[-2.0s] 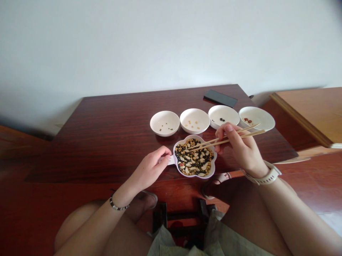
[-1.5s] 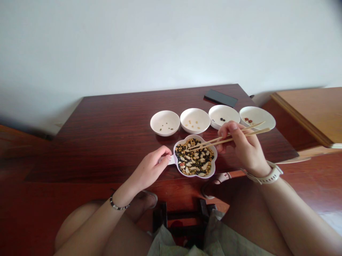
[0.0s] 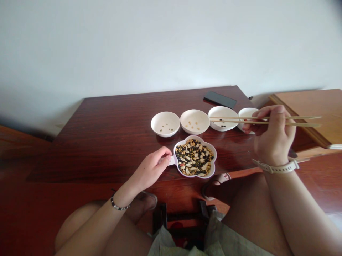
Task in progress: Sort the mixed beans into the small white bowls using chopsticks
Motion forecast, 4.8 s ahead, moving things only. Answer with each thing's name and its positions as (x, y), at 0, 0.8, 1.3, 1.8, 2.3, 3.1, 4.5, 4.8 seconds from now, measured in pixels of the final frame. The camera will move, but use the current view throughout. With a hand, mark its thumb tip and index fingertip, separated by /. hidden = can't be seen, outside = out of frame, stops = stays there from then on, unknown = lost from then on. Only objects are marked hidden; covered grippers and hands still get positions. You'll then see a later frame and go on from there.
pair of wooden chopsticks: (263, 121) (231, 136) (228, 136) (230, 135) (231, 134) (229, 135) (241, 130) (238, 131)
right hand: (280, 107)/(261, 119) (233, 121)/(225, 134) (231, 121)/(222, 136) (232, 120)/(226, 134) (235, 119)/(229, 133) (233, 121)/(227, 134) (250, 113)/(244, 127) (246, 115)/(240, 129)

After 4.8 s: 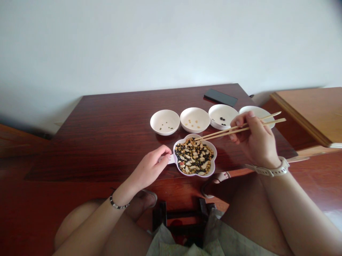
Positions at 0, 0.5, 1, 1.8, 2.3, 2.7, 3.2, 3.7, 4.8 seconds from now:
pair of wooden chopsticks: (238, 129) (222, 136) (222, 137) (220, 139) (221, 139) (221, 139) (220, 139) (223, 137) (234, 133)
right hand: (247, 112)/(241, 126) (228, 121)/(221, 134) (228, 122)/(220, 136) (225, 125)/(219, 138) (226, 124)/(220, 137) (223, 126)/(218, 138) (225, 124)/(219, 137) (226, 123)/(220, 136) (242, 116)/(235, 131)

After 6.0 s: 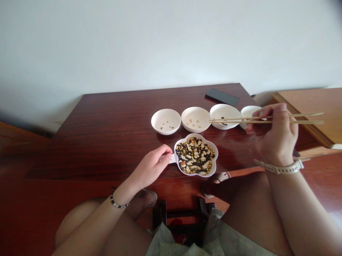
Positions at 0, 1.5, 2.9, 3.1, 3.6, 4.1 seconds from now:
pair of wooden chopsticks: (266, 120) (228, 134) stops
right hand: (280, 105)/(264, 118) (232, 119)/(227, 132) (237, 116)/(231, 130) (239, 116)/(233, 130) (236, 117)/(231, 130) (234, 117)/(230, 130)

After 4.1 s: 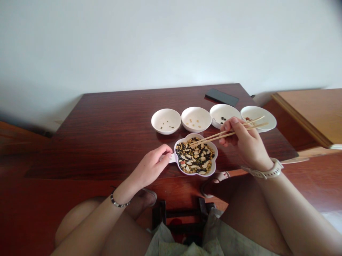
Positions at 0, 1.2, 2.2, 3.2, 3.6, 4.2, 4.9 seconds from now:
pair of wooden chopsticks: (228, 133) (226, 132) (223, 122) (223, 142) (227, 140) (230, 138) (237, 121)
right hand: (232, 118)/(228, 131) (235, 115)/(231, 129) (234, 105)/(228, 118) (224, 128)/(221, 141) (229, 125)/(227, 139) (235, 122)/(233, 136) (247, 107)/(240, 119)

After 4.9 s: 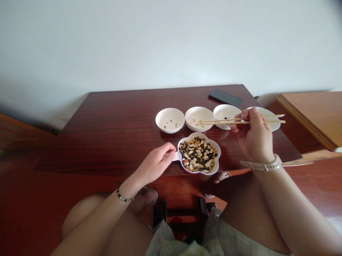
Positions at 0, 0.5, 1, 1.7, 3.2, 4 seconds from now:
pair of wooden chopsticks: (241, 121) (241, 121) (241, 123) (242, 134) (234, 136) (237, 130)
right hand: (252, 107)/(245, 118) (252, 107)/(244, 118) (251, 108)/(245, 120) (244, 120)/(240, 131) (238, 121)/(236, 134) (246, 114)/(244, 127)

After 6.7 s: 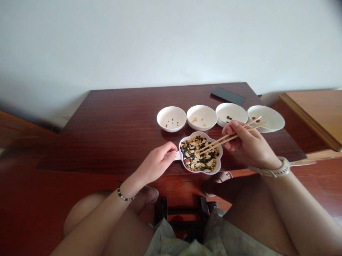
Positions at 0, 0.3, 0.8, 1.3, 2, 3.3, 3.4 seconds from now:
pair of wooden chopsticks: (231, 137) (233, 136) (234, 134) (246, 126) (250, 122) (229, 134) (228, 134)
right hand: (232, 122)/(230, 135) (238, 120)/(236, 133) (241, 118)/(240, 131) (256, 110)/(251, 122) (260, 109)/(252, 119) (230, 120)/(227, 131) (229, 120)/(226, 132)

